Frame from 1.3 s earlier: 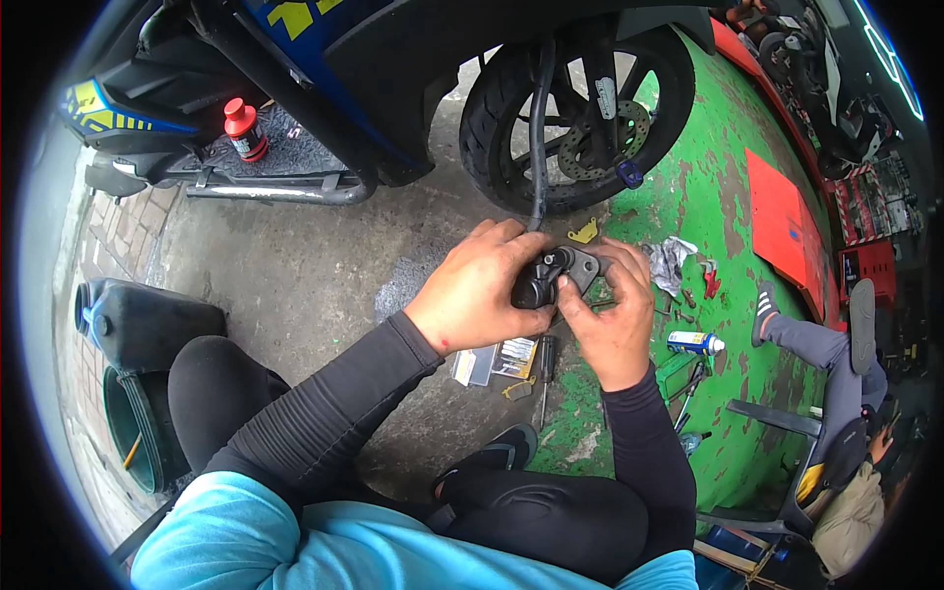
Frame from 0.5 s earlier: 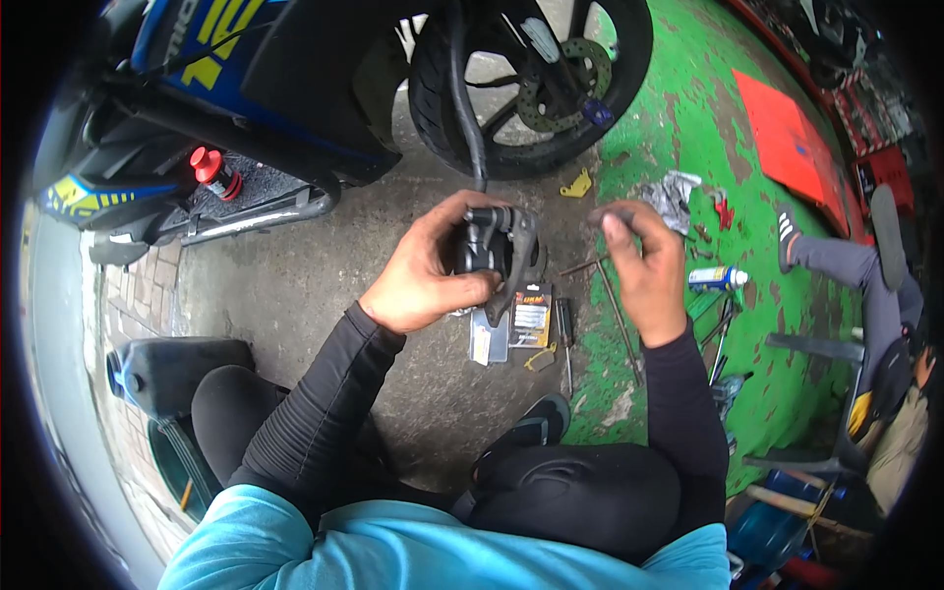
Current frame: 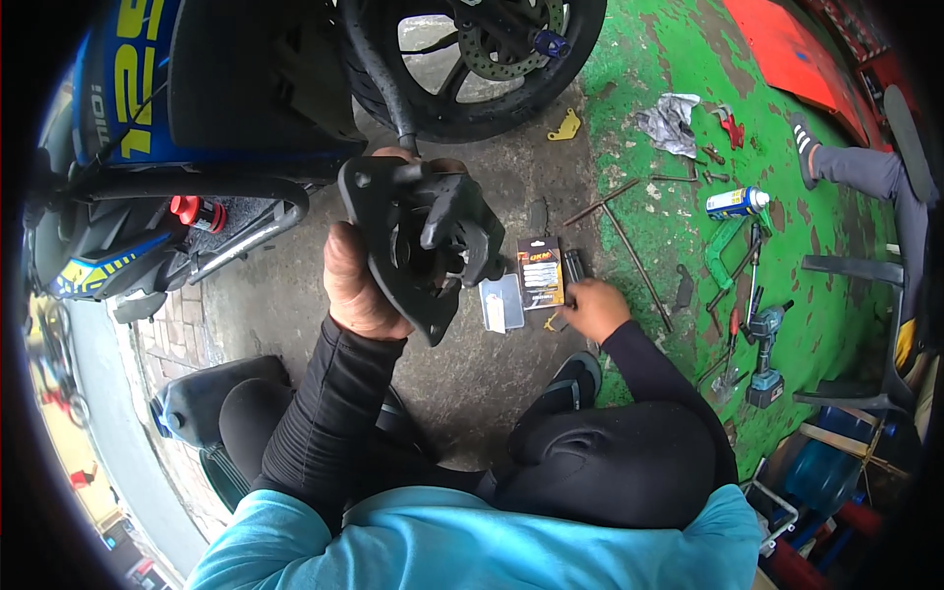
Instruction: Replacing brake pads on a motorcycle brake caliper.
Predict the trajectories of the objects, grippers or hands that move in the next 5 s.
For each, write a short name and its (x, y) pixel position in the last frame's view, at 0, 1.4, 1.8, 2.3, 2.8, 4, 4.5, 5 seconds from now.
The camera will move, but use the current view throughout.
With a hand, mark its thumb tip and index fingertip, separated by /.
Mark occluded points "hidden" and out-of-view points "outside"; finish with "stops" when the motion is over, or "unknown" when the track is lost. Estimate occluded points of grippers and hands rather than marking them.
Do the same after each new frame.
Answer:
black brake caliper with bracket: (423, 236) (384, 223) (431, 203) (461, 200) (439, 213) (429, 209) (493, 197) (468, 192)
yellow-backed brake pad: (556, 319) (569, 337) (553, 323) (534, 293) (456, 243) (401, 224) (475, 201) (441, 216)
left hand: (305, 234)/(405, 165) (341, 159)/(397, 156) (383, 130)/(427, 124) (393, 119)/(451, 117) (384, 126)/(440, 138) (378, 140)/(422, 143) (394, 140)/(478, 114) (393, 159)/(449, 139)
right hand: (560, 313)/(575, 302) (594, 333)/(588, 324) (609, 328)/(588, 309) (600, 315)/(579, 288) (526, 301)/(499, 300) (495, 271)/(526, 252) (480, 333)/(509, 220) (555, 291)/(531, 195)

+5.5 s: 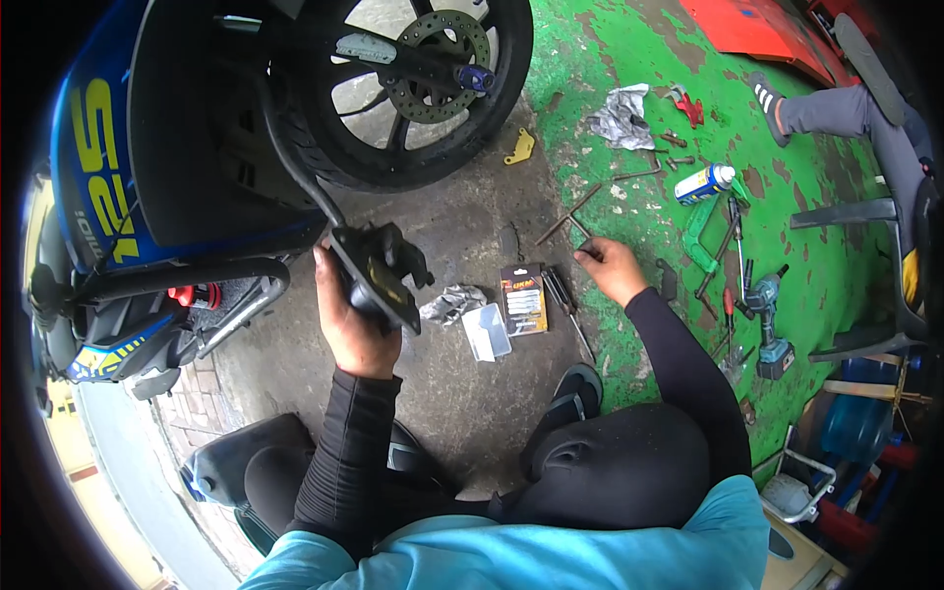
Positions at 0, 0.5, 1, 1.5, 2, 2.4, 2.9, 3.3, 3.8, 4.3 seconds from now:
black brake caliper with bracket: (379, 274) (375, 293) (405, 273) (436, 247) (429, 256) (429, 256) (422, 254) (416, 263) stops
yellow-backed brake pad: (385, 279) (379, 303) (410, 284) hidden hidden hidden hidden hidden (424, 269) (423, 265)
yellow-backed brake pad: (521, 147) (517, 154) (538, 151) (473, 227) (453, 242) (444, 246) (431, 242) (432, 250) (433, 266) (433, 260)
left hand: (312, 257)/(358, 229) (310, 281)/(359, 264) (334, 257)/(380, 234) (383, 234)/(418, 212) (385, 236)/(411, 219) (393, 234)/(414, 219) (375, 234)/(406, 218) (364, 226)/(404, 219) (362, 227)/(403, 220) (356, 223)/(394, 211)
right hand: (579, 255)/(584, 254) (534, 170)/(521, 153) (535, 166)/(533, 156) (485, 243)/(488, 248) (463, 240)/(482, 258) (459, 249)/(469, 252) (453, 270)/(453, 227) (477, 292)/(440, 213) (458, 300)/(426, 229) (447, 304)/(422, 211)

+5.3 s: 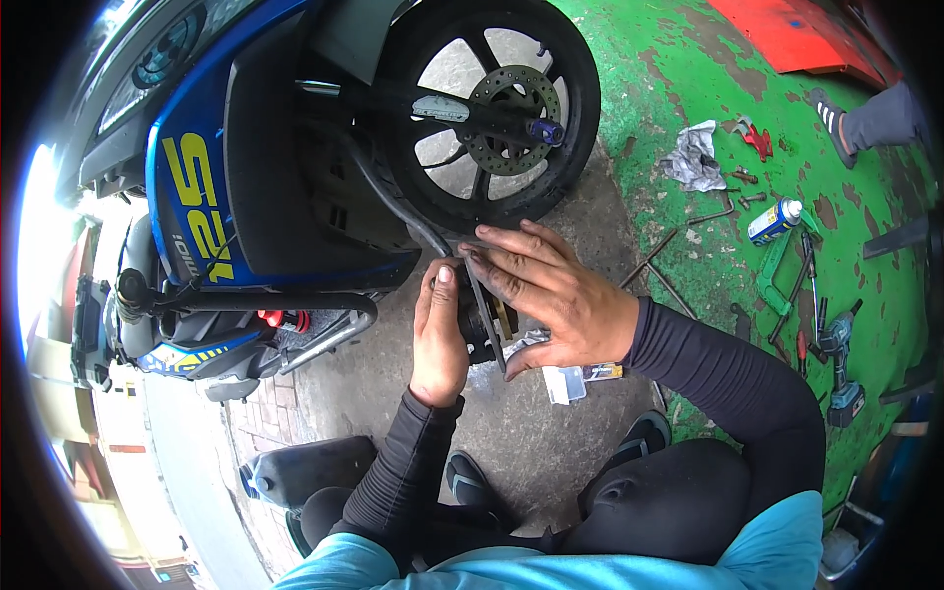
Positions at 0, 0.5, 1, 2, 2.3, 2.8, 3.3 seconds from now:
black brake caliper with bracket: (484, 310) (485, 308) (484, 308) (475, 304) (468, 311) (487, 335) (483, 340)
yellow-backed brake pad: (494, 310) (494, 310) (492, 311) (472, 310) (465, 310) hidden hidden
yellow-backed brake pad: (503, 316) (501, 303) (502, 308) (484, 296) (477, 302) hidden hidden
left hand: (438, 269)/(468, 261) (432, 267)/(471, 262) (427, 267)/(465, 250) (422, 260)/(417, 218) (408, 267)/(414, 204) (493, 334)/(511, 288) (447, 355)/(475, 315)
right hand: (514, 377)/(467, 260) (515, 353)/(496, 232) (520, 348)/(492, 270) (499, 343)/(481, 285) (506, 341)/(480, 281) (497, 346)/(490, 311) (505, 346)/(477, 296)

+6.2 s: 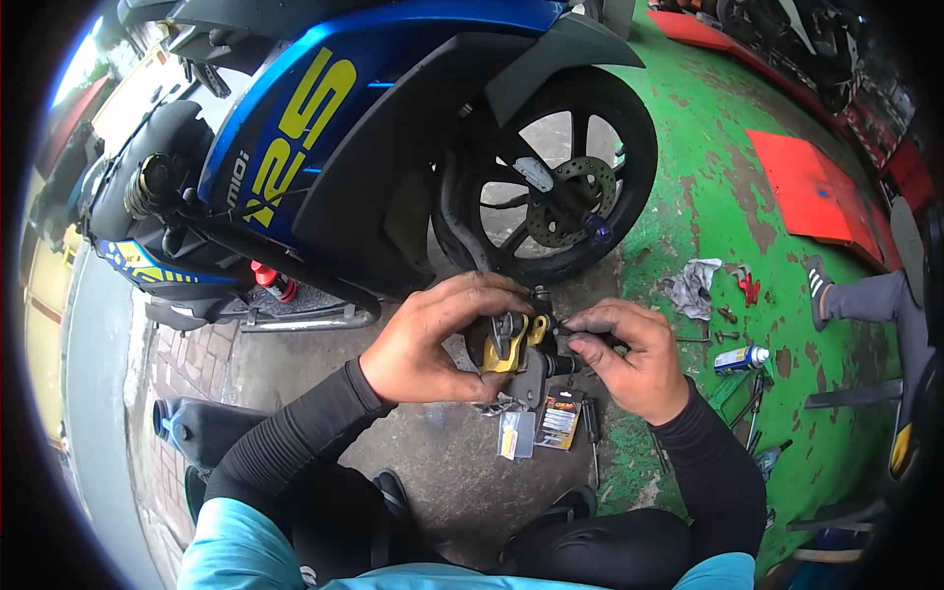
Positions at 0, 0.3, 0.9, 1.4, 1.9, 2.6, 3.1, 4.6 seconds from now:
black brake caliper with bracket: (515, 347) (510, 344) (524, 327) (541, 319) (545, 323) (544, 326) (557, 326) (484, 374)
yellow-backed brake pad: (537, 329) (527, 328) (547, 309) (565, 294) (571, 299) (572, 303) (589, 318) hidden
yellow-backed brake pad: (501, 350) (495, 348) (509, 331) (525, 322) (528, 324) (528, 323) (545, 327) (480, 377)
metal pad retaining pin: (565, 330) (557, 327) (568, 307) (591, 294) (594, 300) (590, 303) hidden hidden
left hand: (499, 383)/(525, 309) (490, 382)/(514, 308) (501, 370)/(528, 288) (521, 359)/(547, 267) (518, 364)/(549, 273) (519, 368)/(550, 266) (520, 363)/(554, 257) (467, 394)/(506, 345)
right hand: (575, 347)/(573, 328) (563, 340)/(563, 323) (564, 325)/(567, 296) (598, 317)/(610, 296) (597, 322)/(605, 308) (591, 310)/(598, 300) (597, 329)/(606, 313) (655, 335)/(659, 328)

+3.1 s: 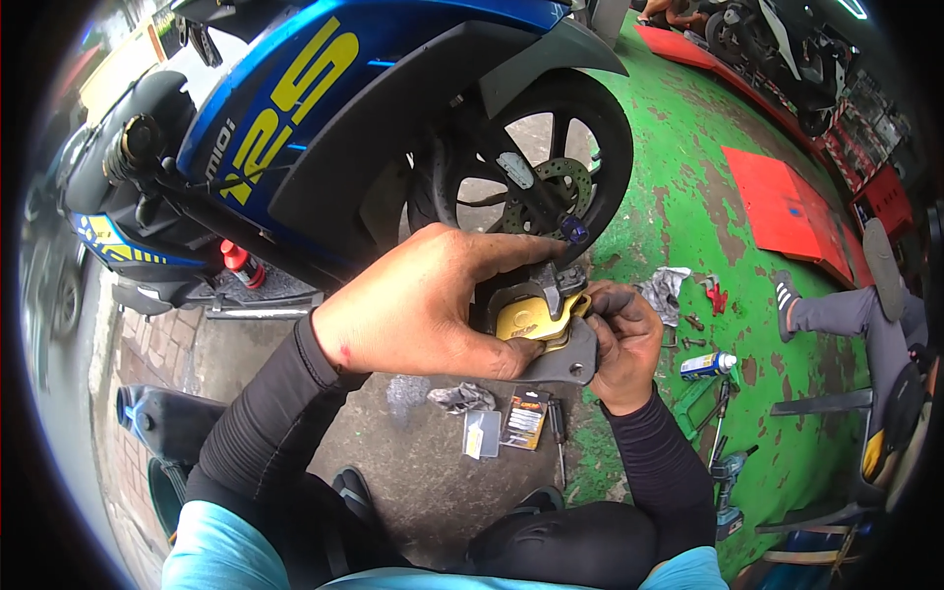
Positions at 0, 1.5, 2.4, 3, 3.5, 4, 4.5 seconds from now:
black brake caliper with bracket: (543, 317) (460, 367) (478, 373) (469, 370) stops
yellow-backed brake pad: (531, 317) (456, 370) (466, 377) (458, 384) (453, 387) (451, 385) (454, 379)
left hand: (505, 352)/(541, 249) (443, 386)/(483, 338) (471, 403)/(487, 344) (452, 413)/(489, 354) (445, 416)/(480, 356) (442, 410)/(480, 353) (443, 397)/(486, 344)
right hand: (579, 324)/(586, 308) (625, 338)/(629, 333) (690, 333)/(698, 331) (522, 367)/(527, 360) (506, 379)/(516, 367) (504, 377)/(513, 370) (503, 395)/(506, 360)

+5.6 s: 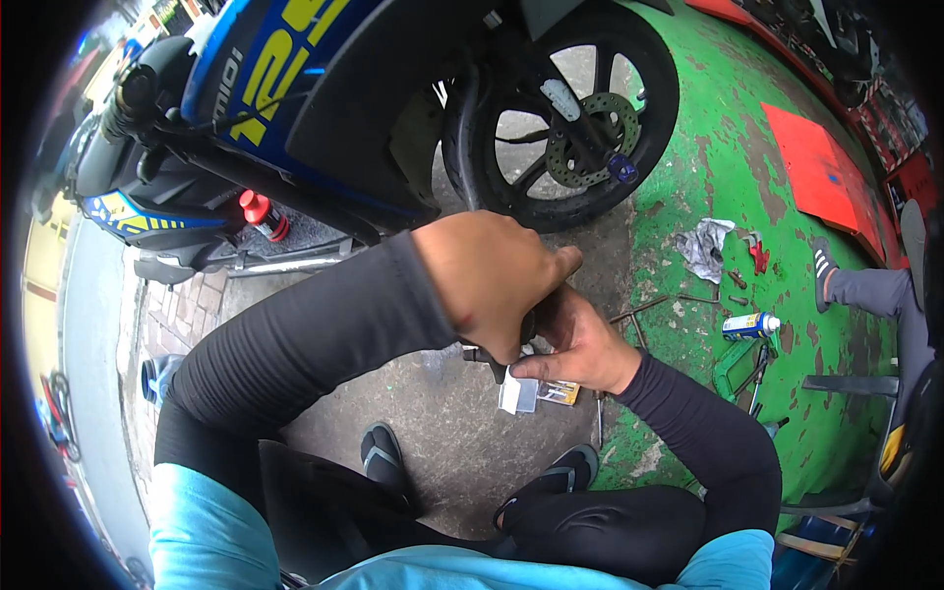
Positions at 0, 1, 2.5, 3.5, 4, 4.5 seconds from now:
black brake caliper with bracket: (513, 336) (502, 289) (486, 315) (509, 311) (516, 312) (510, 302)
yellow-backed brake pad: (498, 315) (522, 285) (508, 309) (527, 304) (536, 303) (530, 294)
left hand: (499, 344)/(545, 266) (481, 247)/(504, 253) (469, 250)/(494, 264) (490, 245)/(509, 258) (487, 245)/(510, 260) (480, 240)/(502, 253)
right hand: (511, 384)/(506, 273) (530, 336)/(559, 263) (525, 400)/(532, 275) (545, 352)/(563, 247) (539, 334)/(551, 272) (538, 327)/(549, 263)

